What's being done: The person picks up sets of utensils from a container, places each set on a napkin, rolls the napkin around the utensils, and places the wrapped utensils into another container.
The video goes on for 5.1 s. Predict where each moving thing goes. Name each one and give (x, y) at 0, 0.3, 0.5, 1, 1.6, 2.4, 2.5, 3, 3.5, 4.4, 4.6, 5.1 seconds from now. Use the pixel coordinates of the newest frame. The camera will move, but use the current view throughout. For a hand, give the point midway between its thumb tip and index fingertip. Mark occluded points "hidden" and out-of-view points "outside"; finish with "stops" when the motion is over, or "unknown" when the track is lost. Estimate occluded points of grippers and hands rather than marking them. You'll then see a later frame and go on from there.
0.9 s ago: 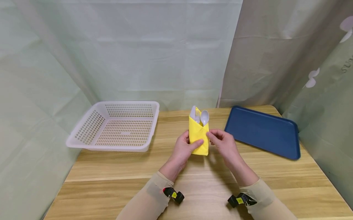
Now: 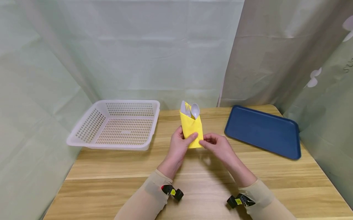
yellow napkin-wrapped utensil set: (191, 126) (191, 126) (191, 125) (190, 125) (190, 125) (190, 124) (189, 124) (186, 123) (182, 123) (170, 122) (166, 121) (156, 121)
left hand: (189, 129) (189, 129) (189, 129) (188, 128) (188, 128) (187, 127) (187, 127) (184, 127) (180, 127) (167, 127) (163, 127) (152, 127)
right hand: (194, 141) (194, 141) (194, 140) (192, 143) (193, 143) (193, 142) (193, 143) (192, 142) (189, 144) (176, 148) (171, 149) (162, 153)

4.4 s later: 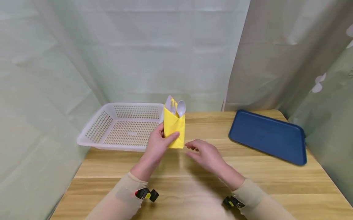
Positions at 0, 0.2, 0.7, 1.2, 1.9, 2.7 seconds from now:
yellow napkin-wrapped utensil set: (174, 124) (171, 124) (162, 123) (151, 122) (144, 119) (143, 119)
left hand: (171, 130) (168, 129) (158, 129) (146, 126) (140, 123) (138, 123)
right hand: (180, 150) (176, 150) (166, 154) (157, 154) (150, 154) (148, 152)

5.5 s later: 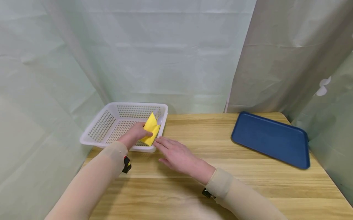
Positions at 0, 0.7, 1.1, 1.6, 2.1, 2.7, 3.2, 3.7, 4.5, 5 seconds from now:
left hand: (144, 130) (144, 133) (143, 134) (144, 135) (144, 136) (139, 133) (141, 138) (140, 139) (139, 137) (139, 130)

